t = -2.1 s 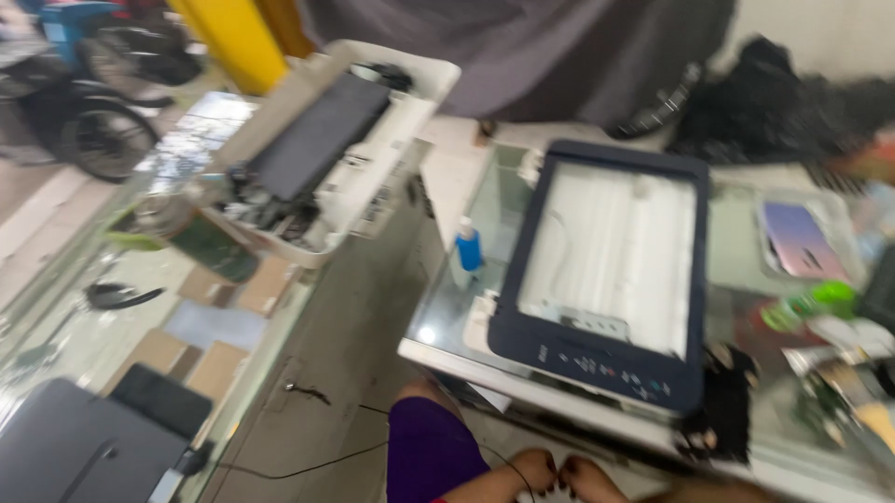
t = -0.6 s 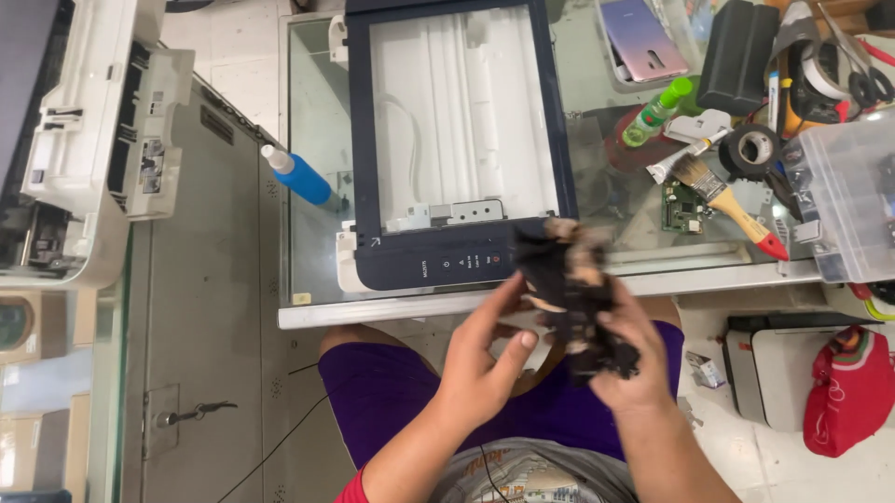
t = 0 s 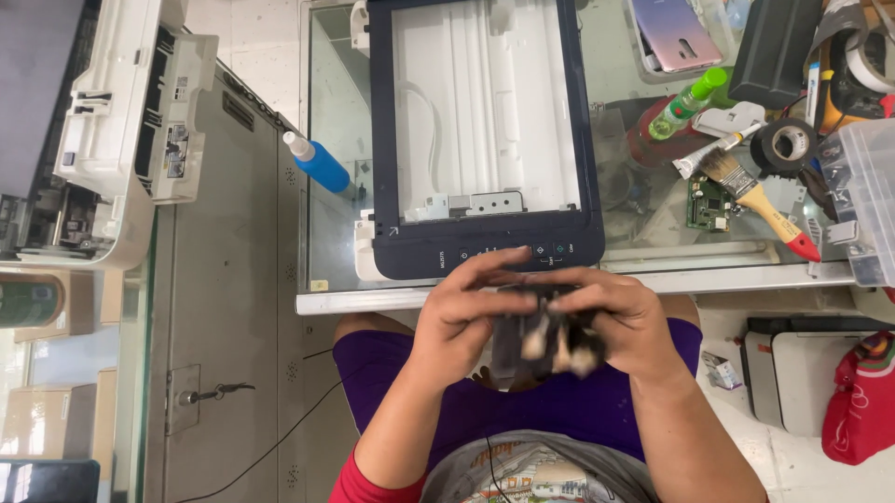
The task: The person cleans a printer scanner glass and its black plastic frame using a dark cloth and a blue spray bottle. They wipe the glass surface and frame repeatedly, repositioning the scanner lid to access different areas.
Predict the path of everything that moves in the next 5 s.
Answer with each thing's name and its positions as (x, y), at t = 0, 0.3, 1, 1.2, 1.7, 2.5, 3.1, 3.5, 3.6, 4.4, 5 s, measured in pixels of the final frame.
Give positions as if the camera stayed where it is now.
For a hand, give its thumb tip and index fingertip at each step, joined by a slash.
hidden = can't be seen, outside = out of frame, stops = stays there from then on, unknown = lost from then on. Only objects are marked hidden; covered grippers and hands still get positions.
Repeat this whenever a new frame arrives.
dark patterned cloth: (543, 335) (540, 326) (396, 221) (472, 231) (525, 241) (577, 236) (379, 251) (520, 261) (557, 279) (438, 291) (571, 247)
left hand: (488, 312)/(536, 304) (484, 357)/(479, 242) (387, 244)/(404, 205) (443, 247)/(465, 207) (496, 240)/(534, 225) (545, 225)/(568, 203) (357, 279)/(359, 210) (497, 277)/(505, 231) (548, 283)/(556, 249) (423, 292)/(445, 262) (547, 252)/(591, 222)
right hand: (559, 305)/(548, 314) (570, 302)/(553, 326) (553, 290)/(631, 186) (549, 285)/(600, 198) (546, 280)/(594, 198) (549, 276)/(588, 205) (543, 282)/(613, 184) (554, 268)/(596, 187) (564, 254)/(589, 191) (549, 277)/(590, 194) (563, 275)/(616, 184)

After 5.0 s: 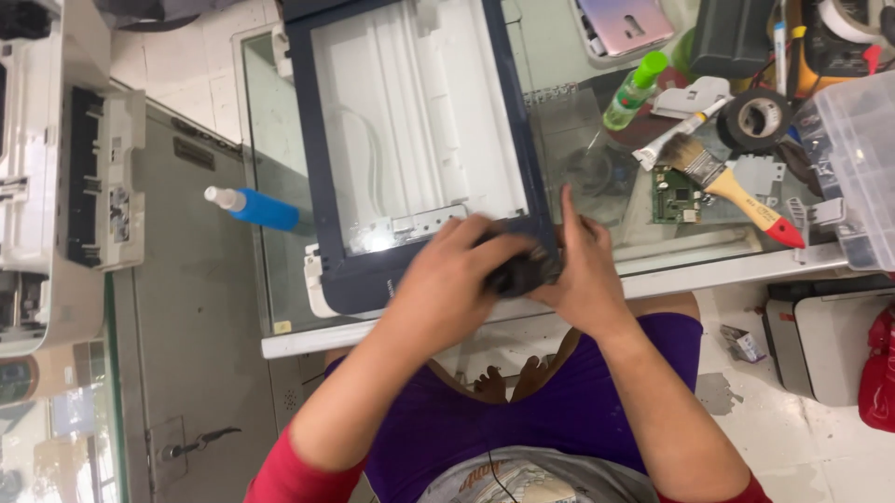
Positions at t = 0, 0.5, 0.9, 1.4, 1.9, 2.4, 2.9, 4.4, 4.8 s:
dark patterned cloth: (517, 270) (537, 214) (517, 84) (522, 222) (496, 31) (528, 210) (506, 113) (489, 83) (497, 128)
left hand: (491, 280)/(530, 245) (511, 204)/(548, 186) (486, 90)/(504, 74) (516, 215)/(511, 198) (497, 52)/(481, 47) (520, 213)/(511, 206) (490, 110)/(515, 113) (480, 97)/(502, 62) (480, 127)/(503, 121)
right hand: (527, 290)/(570, 189) (510, 275)/(538, 220) (514, 274)/(547, 191) (505, 282)/(545, 197) stops

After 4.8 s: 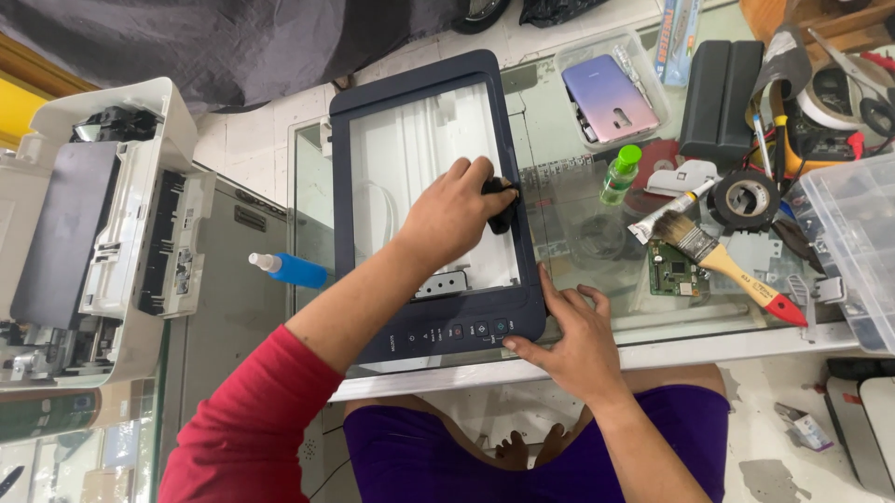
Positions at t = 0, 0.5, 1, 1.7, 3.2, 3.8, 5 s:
dark patterned cloth: (499, 204) (519, 284) (432, 316) (535, 310) (533, 344) (525, 303) (353, 358)
left hand: (483, 203)/(505, 198) (506, 284)/(519, 282) (417, 314)/(440, 315) (521, 312)/(541, 308) (528, 329)/(533, 333) (519, 289)/(527, 290) (364, 388)/(374, 363)

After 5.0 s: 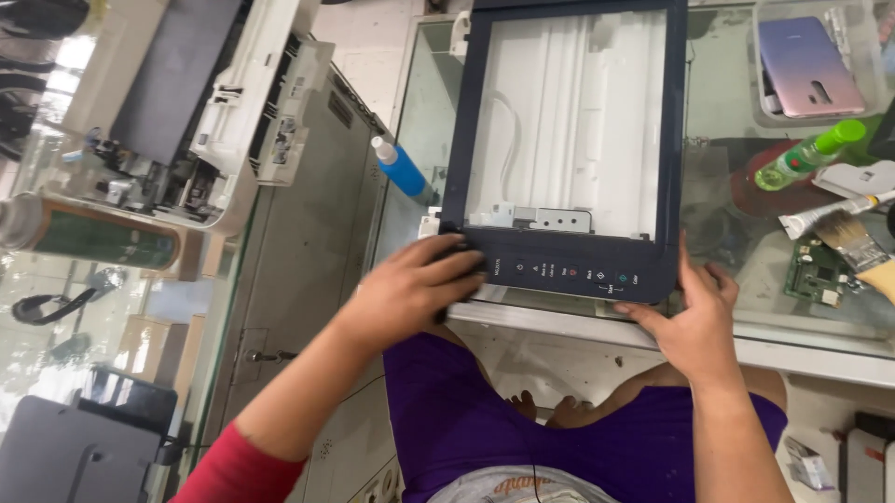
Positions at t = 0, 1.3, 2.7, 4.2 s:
dark patterned cloth: (459, 268) (635, 292) (672, 271) (597, 208)
left hand: (461, 300)/(481, 278) (612, 291)/(630, 268) (646, 267)/(684, 237) (561, 204)/(618, 189)
right hand: (617, 309)/(679, 227) (664, 281)/(679, 233) (648, 288)/(664, 249) (644, 287)/(674, 232)

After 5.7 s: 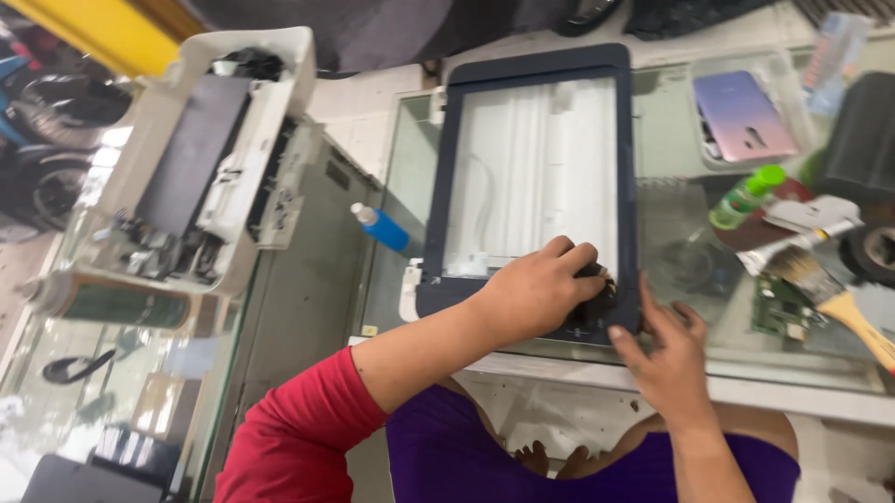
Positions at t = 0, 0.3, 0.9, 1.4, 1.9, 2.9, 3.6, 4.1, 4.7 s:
dark patterned cloth: (594, 293) (468, 277) (486, 108) (624, 122) (613, 296) (506, 182) (469, 215) (489, 316) (467, 361)
left hand: (573, 285)/(601, 279) (436, 277)/(476, 264) (456, 106)/(473, 112) (600, 135)/(617, 139) (602, 294)/(629, 288) (487, 189)/(505, 175) (438, 213)/(480, 199) (461, 302)/(499, 300) (461, 362)/(476, 366)

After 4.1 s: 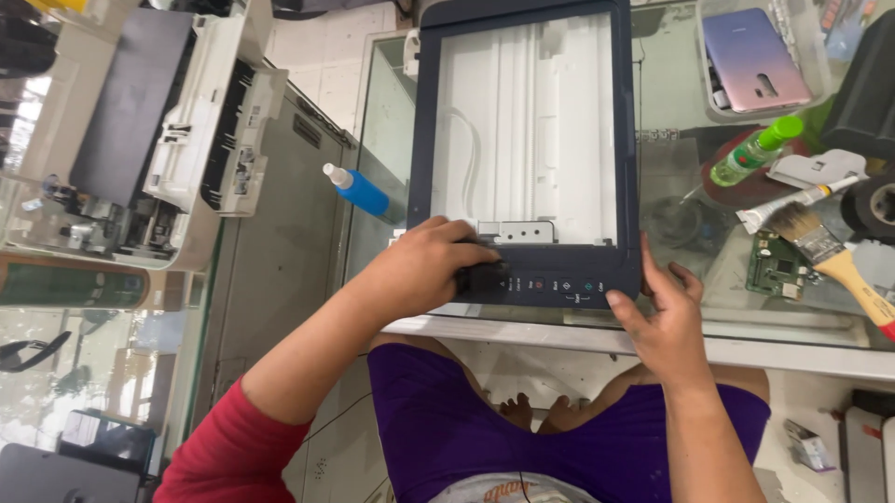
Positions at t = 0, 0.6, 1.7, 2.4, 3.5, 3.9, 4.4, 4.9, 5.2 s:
dark patterned cloth: (478, 279) (455, 331) (413, 406) (384, 281) (369, 283) stops
black-framed glass scanner unit: (524, 147) (524, 147) (573, 149) (569, 157) (581, 157) (574, 162) stops
blue spray bottle: (358, 190) (358, 190) (358, 190) (358, 190) (416, 303) (463, 292) (468, 280) (448, 252) (437, 224)
left hand: (449, 266)/(489, 262) (451, 329)/(467, 332) (455, 380)/(452, 317) (430, 276)/(396, 234) (411, 303)/(408, 241) (467, 297)/(484, 249) (475, 284)/(491, 240) (455, 264)/(463, 209) (438, 236)/(450, 194)
right hand: (613, 300)/(647, 243) (619, 300)/(647, 246) (739, 228)/(727, 218) (714, 271)/(687, 289) (717, 266)/(698, 291) (712, 272)/(696, 294) stops

